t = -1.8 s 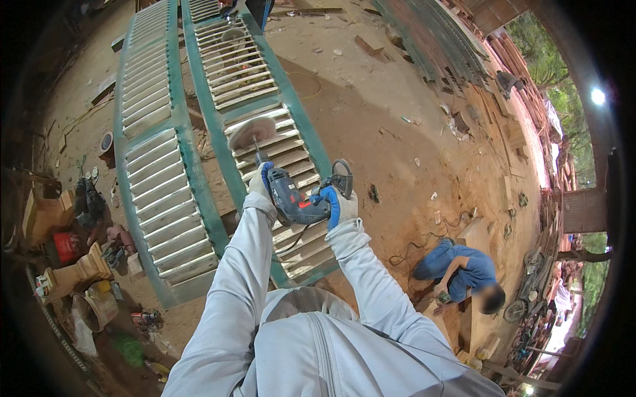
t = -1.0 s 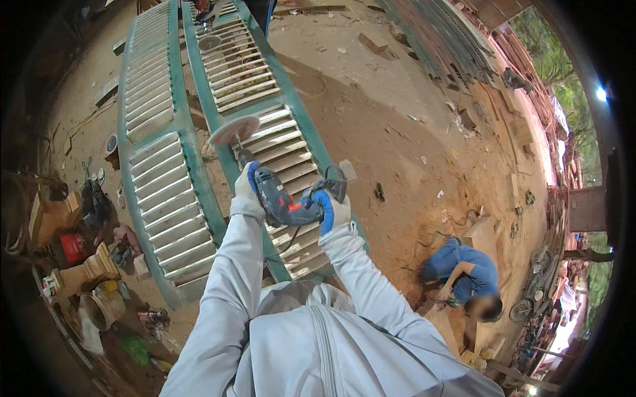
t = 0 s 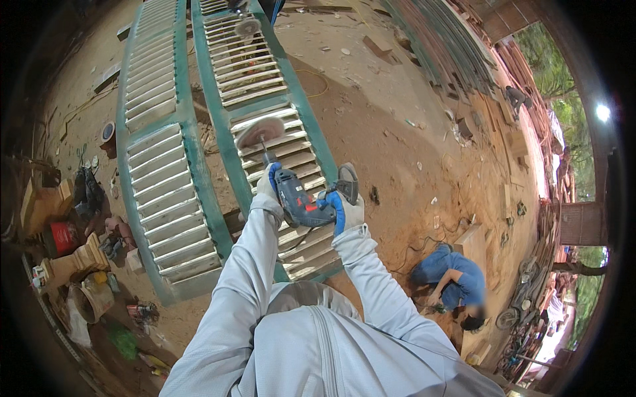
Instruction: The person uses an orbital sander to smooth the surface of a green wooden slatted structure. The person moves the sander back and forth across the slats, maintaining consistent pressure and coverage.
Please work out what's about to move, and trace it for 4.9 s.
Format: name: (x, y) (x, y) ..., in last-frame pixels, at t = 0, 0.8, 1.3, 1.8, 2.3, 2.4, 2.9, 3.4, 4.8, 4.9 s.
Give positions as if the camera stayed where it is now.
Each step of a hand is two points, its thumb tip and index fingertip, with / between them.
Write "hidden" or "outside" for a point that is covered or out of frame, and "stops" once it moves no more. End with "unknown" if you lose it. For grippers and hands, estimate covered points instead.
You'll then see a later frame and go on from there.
blue power drill with sanding disc: (291, 192) (326, 183) (289, 202) (283, 211) (306, 205) (302, 205) (292, 213) (307, 204) (312, 200) (310, 199)
left hand: (277, 165)/(284, 170) (310, 151)/(316, 158) (270, 170)/(276, 175) (267, 178)/(274, 182) (294, 175)/(303, 183) (290, 175)/(300, 183) (272, 182)/(278, 187) (291, 174)/(300, 181) (298, 171)/(311, 181) (296, 169)/(308, 179)
right hand: (329, 193)/(330, 188) (364, 193)/(368, 186) (329, 210)/(330, 200) (336, 218)/(340, 209) (353, 209)/(360, 207) (351, 208)/(357, 204) (341, 217)/(346, 212) (355, 202)/(358, 200) (356, 200)/(359, 197) (355, 197)/(357, 193)

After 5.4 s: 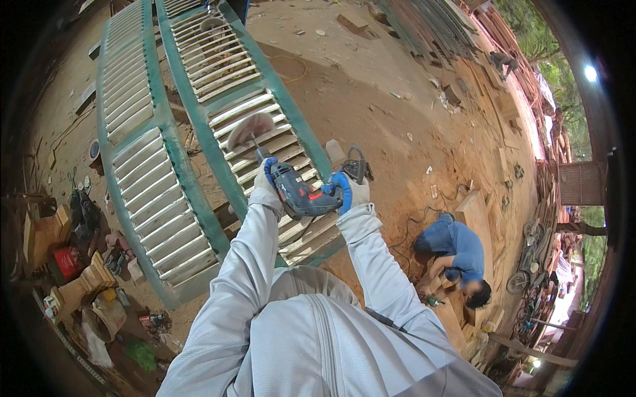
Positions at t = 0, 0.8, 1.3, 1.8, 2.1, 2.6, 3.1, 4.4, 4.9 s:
blue power drill with sanding disc: (289, 186) (272, 206) (298, 204) (302, 196) (293, 198) (292, 209) (309, 207) (297, 196) (292, 200)
left hand: (271, 159)/(284, 165) (249, 179)/(259, 183) (275, 175)/(285, 181) (284, 166)/(294, 172) (274, 170)/(283, 175) (269, 179)/(277, 185) (287, 177)/(298, 184) (276, 170)/(286, 175) (271, 173)/(281, 179)
right hand: (333, 175)/(337, 172) (322, 201)/(326, 195) (345, 201)/(349, 198) (346, 187)/(351, 185) (340, 187)/(343, 184) (339, 199)/(342, 196) (361, 202)/(364, 197) (340, 184)/(344, 182) (336, 187)/(339, 185)

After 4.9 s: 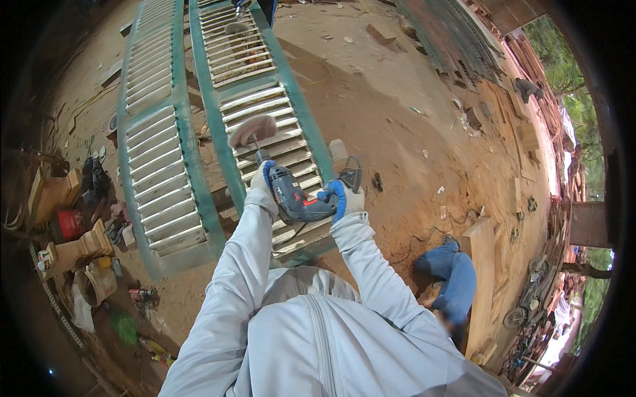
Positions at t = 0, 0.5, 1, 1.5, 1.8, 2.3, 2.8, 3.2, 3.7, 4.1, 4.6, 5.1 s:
blue power drill with sanding disc: (286, 191) (288, 211) (309, 202) (299, 204) (291, 208) (286, 220) (327, 197) (339, 210) (313, 216) (299, 218) (292, 231) (315, 220)
left hand: (272, 163)/(281, 169) (270, 180)/(279, 187) (295, 171)/(301, 181) (282, 175)/(289, 182) (273, 178)/(283, 184) (262, 188)/(272, 195) (314, 164)/(320, 172) (322, 174)/(327, 180) (297, 186)/(303, 193) (281, 189)/(290, 196) (269, 199)/(278, 206) (298, 188)/(306, 195)
right hand: (330, 183)/(335, 181) (335, 210)/(340, 206) (354, 203)/(358, 202) (343, 201)/(346, 200) (334, 204)/(337, 203) (334, 216)/(338, 213) (372, 205)/(377, 201) (386, 220)/(392, 216) (359, 214)/(363, 212) (342, 215)/(346, 213) (339, 229)/(342, 225) (363, 224)/(366, 223)

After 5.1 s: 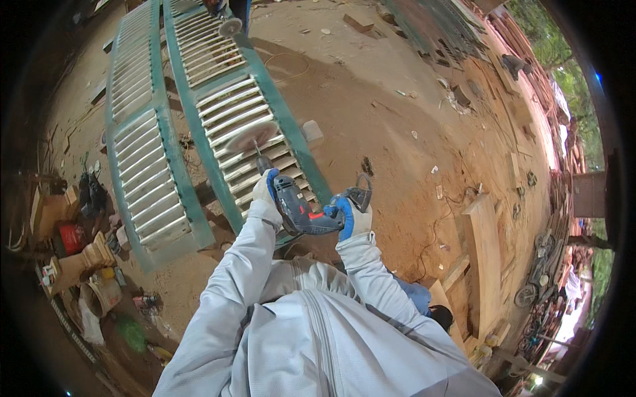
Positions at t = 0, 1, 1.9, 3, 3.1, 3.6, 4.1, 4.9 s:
blue power drill with sanding disc: (290, 199) (301, 190) (323, 198) (290, 214) (284, 217) (266, 231) (285, 217) (308, 225)
left hand: (273, 170)/(282, 177) (286, 157)/(293, 166) (303, 166)/(312, 172) (271, 184)/(284, 192) (267, 187)/(279, 195) (249, 199)/(257, 202) (267, 186)/(278, 193) (296, 193)/(302, 199)
right hand: (338, 197)/(342, 196) (341, 199)/(351, 188) (364, 207)/(371, 199) (329, 209)/(335, 200) (323, 213)/(329, 206) (309, 234)/(313, 229) (325, 213)/(332, 207) (350, 236)/(357, 230)

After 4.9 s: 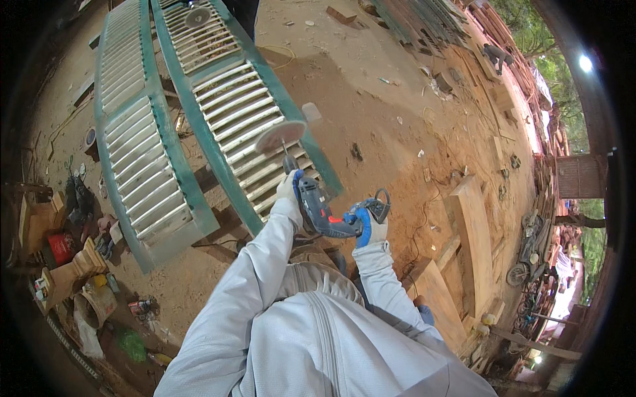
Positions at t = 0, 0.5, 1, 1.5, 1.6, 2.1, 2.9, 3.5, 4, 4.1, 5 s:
blue power drill with sanding disc: (313, 201) (317, 200) (292, 210) (285, 197) (285, 195) (284, 205) (234, 266) (218, 287) (293, 230) (298, 223) (286, 235)
left hand: (298, 171)/(303, 177) (301, 167)/(309, 174) (272, 177)/(281, 182) (262, 169)/(275, 174) (265, 168)/(279, 173) (262, 177)/(272, 181) (210, 233)/(222, 236) (186, 269)/(198, 267) (275, 193)/(284, 199) (279, 191)/(289, 198) (256, 207)/(267, 211)
right hand: (358, 207)/(364, 201) (362, 207)/(366, 203) (339, 205)/(346, 200) (323, 191)/(326, 189) (324, 188)/(327, 185) (331, 200)/(336, 193) (279, 274)/(277, 256) (250, 285)/(242, 268) (333, 240)/(339, 230) (337, 231)/(342, 221) (331, 231)/(333, 220)

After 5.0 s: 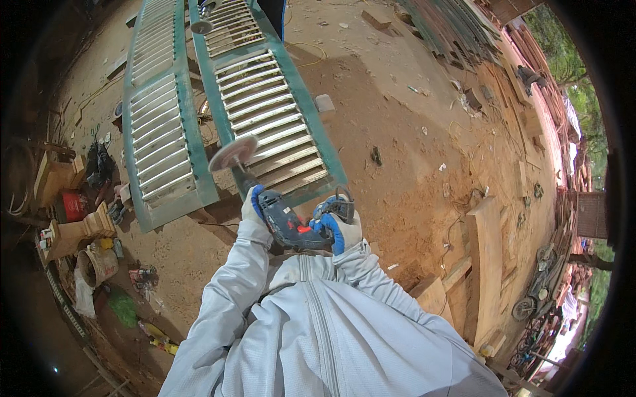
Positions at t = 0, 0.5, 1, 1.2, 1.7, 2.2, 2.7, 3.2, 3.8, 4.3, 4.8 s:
blue power drill with sanding disc: (279, 215) (305, 198) (333, 185) (332, 193) (316, 194) (326, 191) (295, 189) (289, 195) (310, 218) (317, 211) (297, 226)
left hand: (258, 186)/(268, 192) (287, 169)/(297, 178) (319, 152)/(328, 162) (316, 161)/(324, 170) (300, 164)/(312, 175) (312, 156)/(321, 164) (279, 159)/(288, 166) (273, 165)/(282, 172) (296, 187)/(300, 192) (302, 179)/(311, 188) (278, 192)/(286, 198)
right hand: (322, 216)/(326, 205) (348, 196)/(350, 188) (372, 203)/(378, 193) (367, 210)/(373, 202) (354, 197)/(356, 187) (365, 206)/(372, 198) (329, 185)/(331, 179) (330, 197)/(333, 188) (353, 228)/(358, 219) (357, 218)/(360, 210) (336, 235)/(342, 224)

